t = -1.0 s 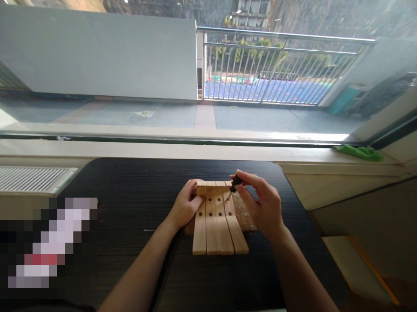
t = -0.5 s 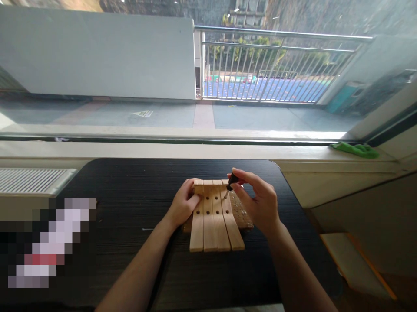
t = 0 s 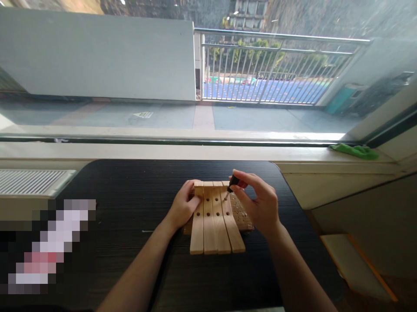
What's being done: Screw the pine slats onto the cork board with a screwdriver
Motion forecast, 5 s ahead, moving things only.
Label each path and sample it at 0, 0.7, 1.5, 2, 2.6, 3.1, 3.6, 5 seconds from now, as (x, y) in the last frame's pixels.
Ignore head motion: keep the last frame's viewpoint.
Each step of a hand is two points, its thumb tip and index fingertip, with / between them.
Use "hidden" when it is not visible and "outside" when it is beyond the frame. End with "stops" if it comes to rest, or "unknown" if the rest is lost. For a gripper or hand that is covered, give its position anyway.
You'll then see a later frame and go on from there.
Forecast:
small black-handled screwdriver: (232, 184) (231, 185) (232, 184) (232, 185) (229, 189) (229, 192) stops
left hand: (201, 196)/(204, 188) (201, 196)/(204, 188) (201, 196)/(204, 189) (201, 196)/(204, 188) (208, 195)/(205, 189) (209, 199)/(206, 186) (206, 200)/(202, 196) (203, 194)/(202, 196)
right hand: (234, 186)/(231, 172) (237, 187)/(230, 171) (237, 186)/(232, 172) (236, 186)/(232, 173) (239, 186)/(226, 183) unknown

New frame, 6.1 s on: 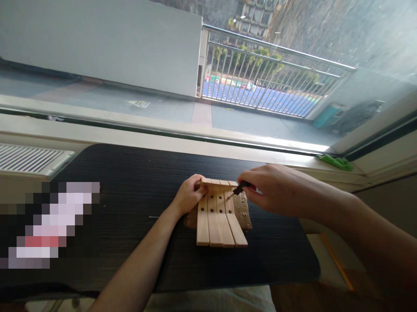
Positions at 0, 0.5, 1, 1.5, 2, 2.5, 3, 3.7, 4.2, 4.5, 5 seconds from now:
right hand: (247, 189)/(247, 193) (244, 185)/(247, 189) (240, 185)/(249, 189) (239, 185)/(248, 189) (239, 185)/(250, 189) (237, 184)/(238, 185) (233, 187)/(240, 189) (243, 188)/(239, 187) (241, 187)/(240, 189) (240, 187)/(241, 190) (237, 188)/(241, 188)

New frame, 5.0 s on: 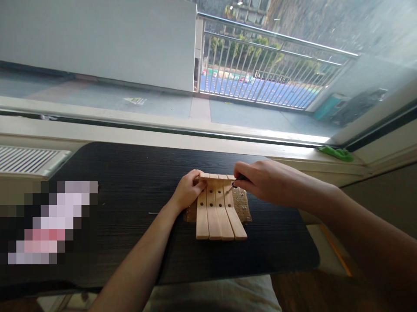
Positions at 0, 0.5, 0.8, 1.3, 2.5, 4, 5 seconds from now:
right hand: (236, 181)/(240, 181) (235, 182)/(242, 182) (235, 181)/(243, 181) (245, 182)/(239, 178) (239, 180)/(241, 180) (235, 180)/(244, 180) (242, 183)/(237, 183)

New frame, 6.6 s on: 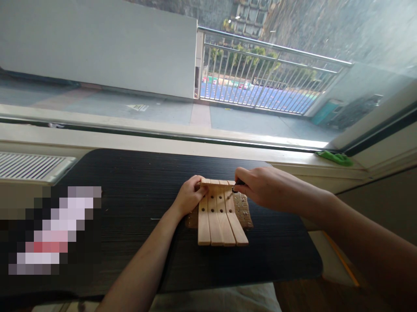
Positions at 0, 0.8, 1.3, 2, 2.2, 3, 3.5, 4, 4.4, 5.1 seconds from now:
left hand: (207, 187)/(206, 189) (207, 188)/(206, 189) (207, 187)/(206, 188) (207, 187)/(206, 189) (207, 187)/(206, 189) (214, 191)/(208, 188) (216, 198)/(210, 189) stops

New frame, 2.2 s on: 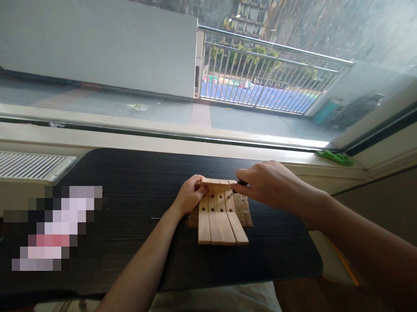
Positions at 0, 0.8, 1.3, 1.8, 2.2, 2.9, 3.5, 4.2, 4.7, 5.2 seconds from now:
left hand: (207, 186)/(206, 188) (214, 190)/(208, 188) (216, 198)/(210, 188) stops
right hand: (232, 184)/(245, 186) (230, 182)/(238, 185) (236, 185)/(242, 188) (235, 180)/(240, 186) (232, 180)/(237, 187) (235, 182)/(236, 183) (245, 185)/(243, 185) (240, 187)/(238, 190) (239, 186)/(232, 188) (241, 184)/(239, 186)

